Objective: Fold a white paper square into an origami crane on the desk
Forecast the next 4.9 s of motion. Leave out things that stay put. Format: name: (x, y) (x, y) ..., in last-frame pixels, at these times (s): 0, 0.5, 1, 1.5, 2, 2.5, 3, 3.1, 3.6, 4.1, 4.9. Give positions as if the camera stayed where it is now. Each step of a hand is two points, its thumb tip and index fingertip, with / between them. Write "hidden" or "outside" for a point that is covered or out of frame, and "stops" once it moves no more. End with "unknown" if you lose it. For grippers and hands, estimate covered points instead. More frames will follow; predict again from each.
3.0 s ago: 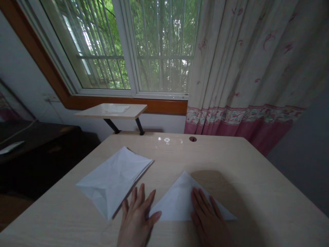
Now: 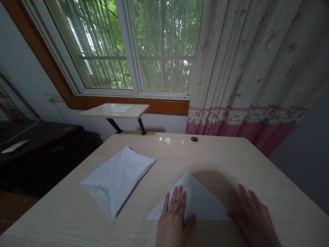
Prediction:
white origami paper square: (190, 200) (191, 200) (191, 197) (188, 195) (189, 196) (190, 194) (190, 196) (190, 195) (191, 193) (189, 194) (188, 204)
left hand: (187, 214)/(187, 193) (184, 211)/(188, 193) (181, 205)/(186, 190) (178, 205)/(177, 186) (177, 205)/(176, 186) (177, 205)/(176, 186) (173, 200)/(171, 183) (172, 199)/(171, 182) (171, 195)/(175, 183) (167, 201)/(173, 194) (178, 218)/(179, 203)
right hand: (234, 209)/(232, 191) (238, 208)/(230, 194) (238, 199)/(227, 184) (202, 207)/(200, 191) (203, 207)/(203, 190) (206, 207)/(205, 188) (209, 204)/(209, 187) (210, 203)/(209, 187) (217, 200)/(214, 189) (220, 205)/(212, 196) (205, 219)/(198, 206)

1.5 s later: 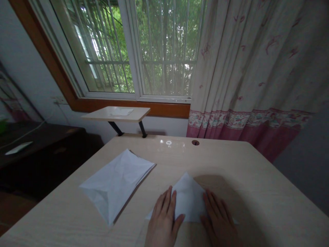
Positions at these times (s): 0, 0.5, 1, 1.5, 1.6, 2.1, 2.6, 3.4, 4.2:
white origami paper square: (189, 202) (190, 202) (190, 201) (191, 203) (191, 202) (192, 200) (190, 201) (189, 212) (189, 204)
left hand: (178, 213)/(177, 192) (177, 212)/(176, 192) (177, 212)/(176, 191) (173, 207)/(172, 188) (172, 205)/(171, 187) (171, 202)/(175, 189) (166, 208)/(173, 200) (178, 227)/(180, 210) (180, 233)/(186, 213)
right hand: (203, 215)/(202, 197) (204, 214)/(204, 196) (207, 214)/(206, 194) (211, 212)/(210, 193) (212, 211)/(211, 193) (220, 208)/(216, 196) (222, 214)/(214, 203) (207, 229)/(200, 214) (201, 221)/(196, 203)

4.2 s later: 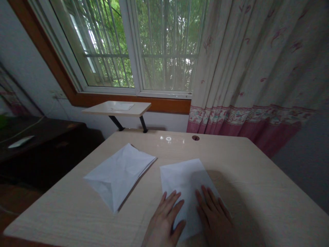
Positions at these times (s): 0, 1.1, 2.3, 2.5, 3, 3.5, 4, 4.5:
white origami paper square: (189, 195) (191, 193) (192, 203) (193, 203) (192, 196) stops
left hand: (180, 220)/(186, 202) (165, 221)/(185, 203) (180, 239)/(184, 217) (183, 235)/(183, 221) (175, 212)/(178, 212) (171, 199)/(171, 208) (177, 200)/(177, 184) (184, 206)/(189, 191)
right hand: (200, 209)/(195, 194) (201, 219)/(198, 199) (222, 240)/(208, 220) (228, 231)/(211, 214) (224, 217)/(214, 212) (219, 206)/(215, 202) (214, 201)/(212, 183) (201, 211)/(194, 192)

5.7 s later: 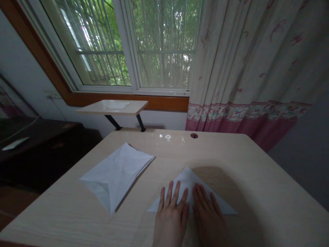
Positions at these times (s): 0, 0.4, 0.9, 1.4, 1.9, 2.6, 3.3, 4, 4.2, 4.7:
left hand: (182, 205)/(188, 189) (183, 206)/(189, 190) (171, 205)/(177, 191) (150, 202)/(154, 189) (144, 203)/(153, 191) (181, 202)/(187, 188) (186, 207)/(187, 189) stops
right hand: (198, 210)/(192, 192) (198, 210)/(191, 192) (201, 211)/(192, 193) (200, 210)/(192, 192) (199, 208)/(192, 191) (196, 205)/(191, 191) (203, 205)/(193, 190) (215, 202)/(210, 185) (224, 202)/(223, 184) (236, 203)/(231, 187)

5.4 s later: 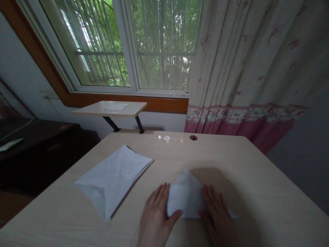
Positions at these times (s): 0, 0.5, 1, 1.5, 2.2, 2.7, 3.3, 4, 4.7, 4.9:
white origami paper square: (188, 198) (187, 198) (190, 194) (191, 191) (196, 205) (196, 208) (193, 204) (193, 203) (195, 204) (195, 202)
left hand: (175, 208)/(171, 186) (174, 208)/(174, 190) (170, 210)/(171, 193) (167, 212)/(172, 196) (164, 227)/(176, 222) (177, 209)/(179, 209) (170, 207)/(174, 205) (174, 245)/(176, 209) (176, 230)/(179, 206) (176, 228)/(179, 207)
right hand: (203, 210)/(201, 190) (200, 211)/(203, 189) (208, 207)/(215, 189) (218, 211)/(222, 191) (244, 234)/(225, 213) (227, 224)/(216, 227) (211, 214)/(203, 206) outside/(192, 232) outside/(196, 238) outside/(198, 236)

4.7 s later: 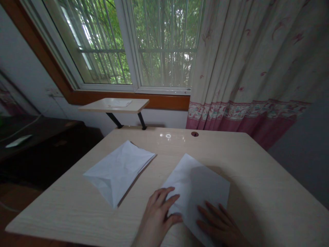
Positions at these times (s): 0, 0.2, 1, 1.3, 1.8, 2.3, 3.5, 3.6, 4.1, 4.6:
white origami paper square: (196, 195) (197, 193) (197, 186) (196, 188) (194, 183) (193, 182) (193, 182) (192, 181) (187, 185) (186, 184)
left hand: (178, 218)/(181, 196) (178, 216)/(181, 197) (184, 210)/(186, 209) (181, 206)/(181, 212) (183, 204)/(183, 205) (185, 204)/(187, 207) (181, 200)/(186, 199) (182, 201)/(186, 199) (184, 213)/(191, 206) (184, 214)/(195, 204)
right hand: (207, 243)/(197, 225) (208, 243)/(199, 222) (212, 197)/(210, 201) (212, 189)/(213, 195) (213, 180)/(215, 174) (210, 205)/(201, 194) (204, 205)/(194, 195) (206, 205)/(195, 194) (205, 197)/(195, 184) (206, 195)/(204, 177)

